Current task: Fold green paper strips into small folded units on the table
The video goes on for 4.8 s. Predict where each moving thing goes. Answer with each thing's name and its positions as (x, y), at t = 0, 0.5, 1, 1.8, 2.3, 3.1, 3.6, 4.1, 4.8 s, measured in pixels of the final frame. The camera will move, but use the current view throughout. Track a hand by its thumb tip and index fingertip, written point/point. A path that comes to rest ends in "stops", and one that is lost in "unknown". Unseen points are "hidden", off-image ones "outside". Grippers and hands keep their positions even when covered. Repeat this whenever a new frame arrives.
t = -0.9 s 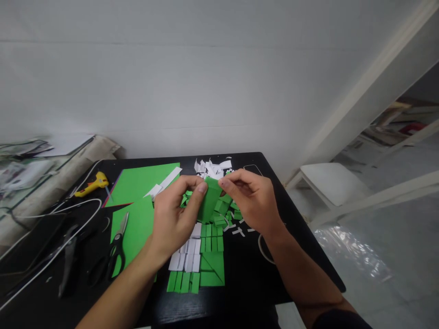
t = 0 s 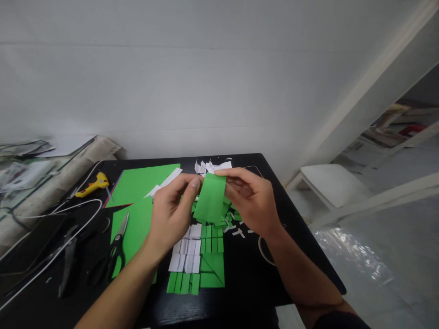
creased green paper strip: (211, 197) (211, 189) (206, 188) (211, 189) (212, 187) (215, 190) (218, 251) (217, 271) (218, 267)
left hand: (197, 180)/(206, 186) (201, 183)/(194, 173) (195, 180)/(194, 174) (204, 185)/(205, 178) (205, 185)/(200, 180) (206, 189)/(203, 186) (209, 250)/(210, 250) (213, 271)/(210, 265) (209, 276)/(211, 268)
right hand: (219, 183)/(215, 176) (212, 187)/(215, 175) (210, 196)/(210, 185) (218, 182)/(214, 186) (224, 175)/(218, 173) (224, 184)/(221, 174) (223, 251)/(227, 244) (225, 264)/(225, 261) (224, 276)/(220, 270)

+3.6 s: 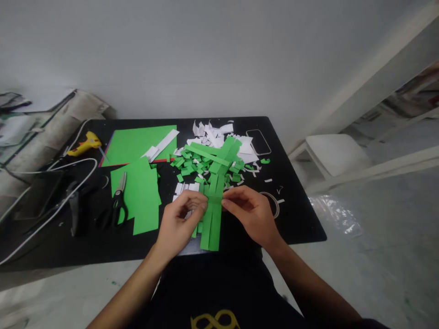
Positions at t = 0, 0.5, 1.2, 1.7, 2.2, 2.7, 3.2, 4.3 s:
creased green paper strip: (214, 203) (212, 218) (213, 214) (214, 214) (217, 217) (216, 227) (215, 231) (213, 214)
left hand: (205, 202)/(206, 202) (208, 219)/(206, 214) (204, 222)/(206, 215) (206, 219)/(212, 218) (214, 219)/(208, 205) (213, 218)/(214, 215) (213, 218)/(214, 219) (208, 226)/(205, 209)
right hand: (219, 203)/(223, 197) (220, 213)/(220, 210) (218, 222)/(215, 216) (224, 218)/(216, 216) (224, 211)/(225, 210) (220, 213)/(217, 216) (219, 216)/(217, 216) (227, 204)/(228, 208)

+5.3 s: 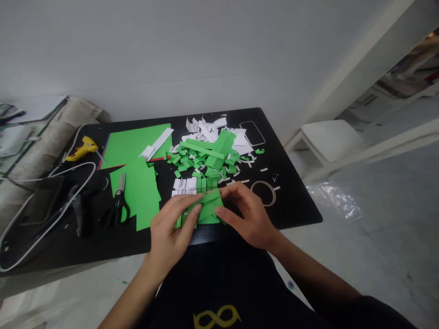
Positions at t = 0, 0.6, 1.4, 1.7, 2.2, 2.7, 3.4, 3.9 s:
creased green paper strip: (208, 204) (212, 208) (213, 215) (214, 217) (214, 219) (215, 222) (218, 227) (217, 232)
left hand: (197, 208)/(204, 199) (205, 204)/(211, 201) (210, 202)/(211, 203) (211, 201)/(212, 204) (207, 205)/(210, 204) (211, 203)/(209, 209) (207, 205)/(212, 208) (205, 206)/(210, 210)
right hand: (215, 210)/(221, 201) (218, 207)/(214, 194) (218, 200)/(211, 192) (219, 199)/(209, 197) (220, 202)/(214, 201) (220, 204)/(215, 205) (217, 208)/(208, 211) (215, 209)/(210, 210)

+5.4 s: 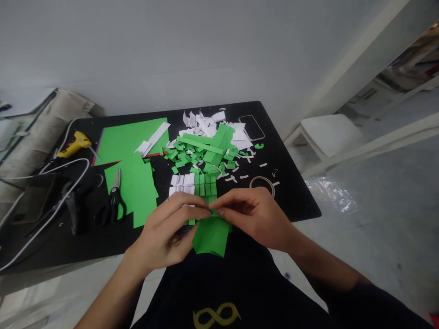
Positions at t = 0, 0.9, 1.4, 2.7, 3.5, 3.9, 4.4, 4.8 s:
creased green paper strip: (211, 234) (218, 238) (219, 239) (209, 188) (205, 186) stops
left hand: (198, 222)/(210, 218) (198, 223)/(214, 224) (200, 224)/(211, 217) (189, 208)/(188, 203) (201, 196)/(192, 193) (203, 198)/(200, 191) (201, 199)/(203, 194) (200, 197)/(196, 195)
right hand: (214, 212)/(205, 209) (213, 225)/(210, 213) (206, 220)/(213, 206) (210, 197)/(219, 187) (221, 198)/(218, 195) (210, 198)/(206, 186) (209, 198)/(208, 199) (209, 203)/(202, 204)

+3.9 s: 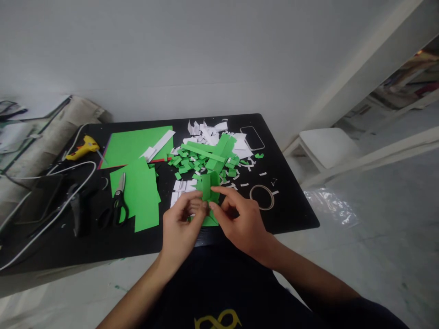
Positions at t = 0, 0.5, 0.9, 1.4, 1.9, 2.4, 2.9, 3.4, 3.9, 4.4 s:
left hand: (206, 203)/(203, 197) (204, 204)/(206, 200) (203, 203)/(200, 200) (198, 197)/(197, 192) (204, 195)/(190, 203) (204, 197)/(192, 205) (207, 195)/(201, 195) (205, 192)/(206, 189) stops
right hand: (213, 204)/(209, 192) (212, 204)/(211, 204) (212, 208)/(204, 210) (211, 214)/(200, 210) (209, 202)/(212, 185) (210, 193)/(215, 190) (208, 193)/(218, 192) (209, 191)/(219, 188) (212, 189)/(220, 183) (210, 189)/(226, 183)

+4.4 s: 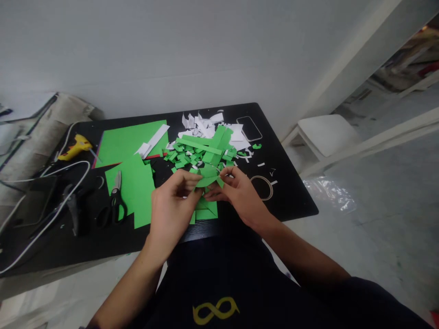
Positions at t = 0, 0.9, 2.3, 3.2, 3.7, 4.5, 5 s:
creased green paper strip: (209, 178) (210, 178) (212, 189) (212, 183) (214, 184) (217, 187) (212, 186)
left hand: (201, 186)/(200, 181) (203, 189)/(201, 182) (197, 195)/(210, 191) (202, 196)/(203, 197) (202, 196)/(203, 198) (199, 201)/(203, 201) (199, 197)/(202, 199)
right hand: (205, 181)/(222, 175) (203, 185)/(220, 173) (211, 190)/(221, 175) (207, 198)/(209, 191) (206, 201)/(206, 191) (204, 200)/(207, 191) (204, 202)/(208, 193)

